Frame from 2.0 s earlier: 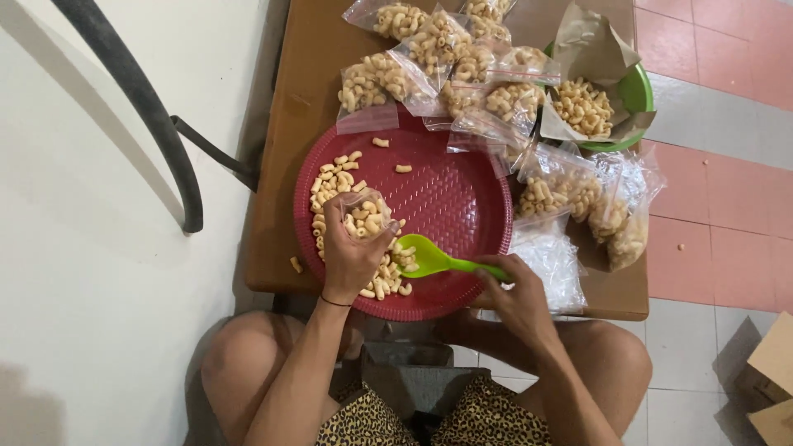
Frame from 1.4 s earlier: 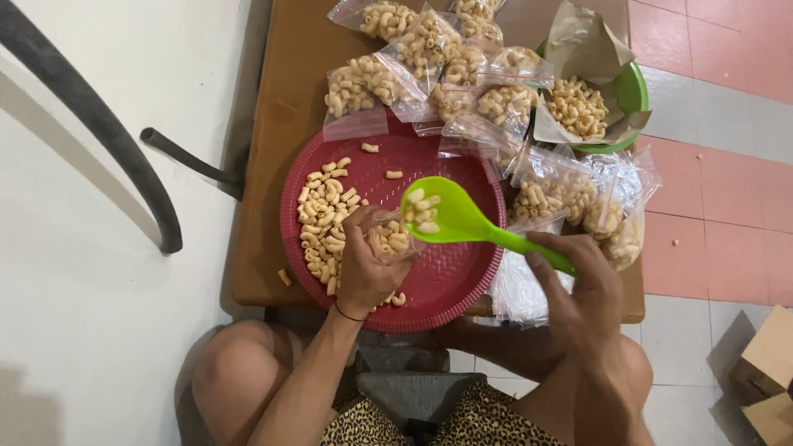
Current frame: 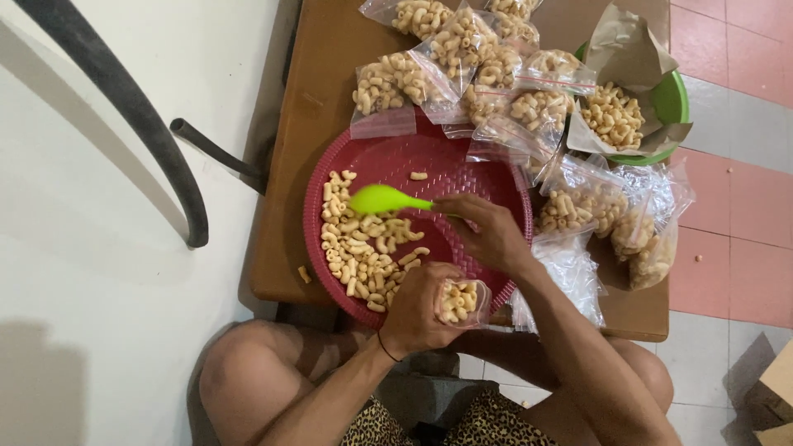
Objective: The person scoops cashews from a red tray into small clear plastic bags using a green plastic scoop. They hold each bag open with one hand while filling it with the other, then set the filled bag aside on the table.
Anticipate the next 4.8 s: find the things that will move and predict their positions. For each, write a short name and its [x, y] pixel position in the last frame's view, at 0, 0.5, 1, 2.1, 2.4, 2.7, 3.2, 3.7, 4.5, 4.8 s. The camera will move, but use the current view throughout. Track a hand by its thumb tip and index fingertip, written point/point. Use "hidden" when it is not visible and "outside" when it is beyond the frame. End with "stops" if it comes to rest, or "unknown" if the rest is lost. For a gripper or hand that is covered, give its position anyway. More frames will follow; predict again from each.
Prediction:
green plastic scoop: [396, 201] [381, 194] [460, 169] [473, 204] [438, 207] [436, 227] [503, 199] [460, 246] [461, 214] [470, 205]
clear plastic bag of cashews: [460, 301] [469, 312] [466, 309] [381, 228] [383, 229] [370, 240] [379, 229] [379, 227] [392, 229] [391, 225]
left hand: [479, 317]/[458, 276] [483, 327]/[469, 285] [481, 326]/[466, 290] [423, 232]/[369, 206] [423, 234]/[368, 207] [418, 236]/[365, 206] [420, 234]/[364, 205] [417, 232]/[362, 203] [430, 236]/[376, 203] [431, 236]/[375, 202]
right hand: [449, 217]/[433, 212] [434, 204]/[419, 199] [497, 201]/[486, 187] [553, 235]/[539, 215] [518, 251]/[510, 234] [523, 248]/[506, 228] [569, 232]/[560, 216] [513, 264]/[504, 249] [541, 256]/[534, 236] [550, 259]/[547, 241]

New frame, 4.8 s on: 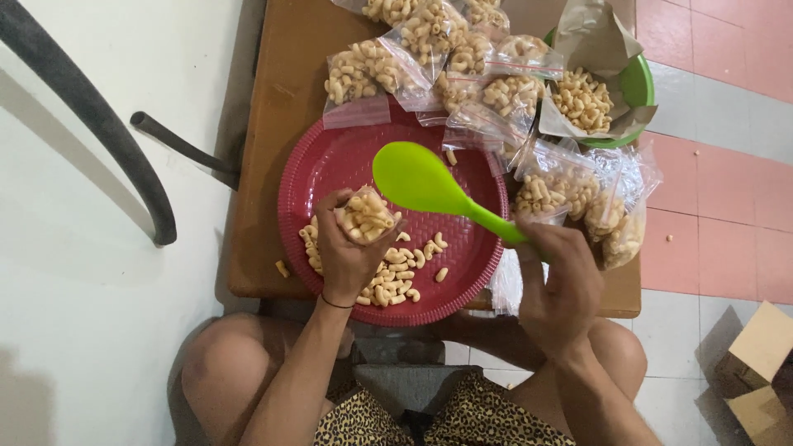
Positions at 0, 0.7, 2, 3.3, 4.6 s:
green plastic scoop: [441, 191] [473, 197] [415, 202] [410, 236] [430, 197]
clear plastic bag of cashews: [365, 216] [360, 217] [365, 217] [336, 211] [373, 231]
left hand: [406, 224]/[349, 192] [400, 225]/[345, 192] [403, 226]/[346, 193] [385, 210]/[326, 186] [415, 230]/[359, 193]
right hand: [521, 241]/[517, 222] [541, 227]/[534, 213] [490, 243]/[485, 227] [463, 250]/[454, 239] [523, 233]/[505, 213]

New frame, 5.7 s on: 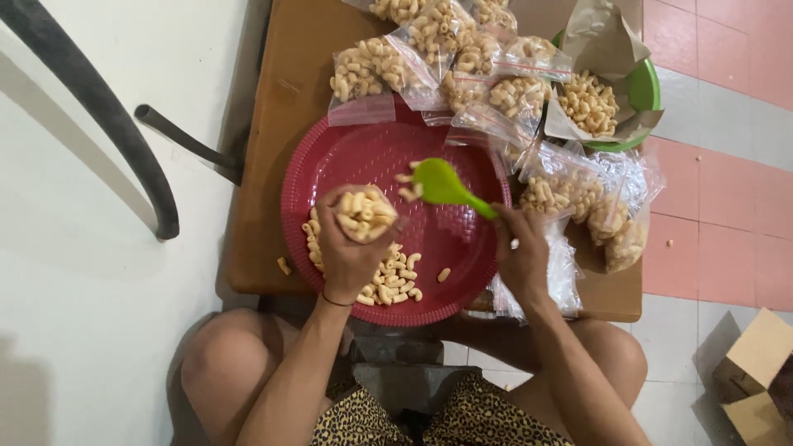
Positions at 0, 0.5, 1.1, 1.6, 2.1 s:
green plastic scoop: [452, 188] [409, 248] [431, 205] [440, 208] [479, 192]
clear plastic bag of cashews: [364, 214] [324, 209] [382, 219] [377, 233] [382, 219]
left hand: [409, 221]/[352, 188] [371, 207]/[302, 186] [424, 232]/[365, 191] [416, 234]/[368, 195] [418, 243]/[367, 199]
right hand: [497, 219]/[491, 206] [469, 258]/[457, 249] [515, 247]/[509, 237] [530, 238]/[512, 223] [545, 232]/[531, 221]

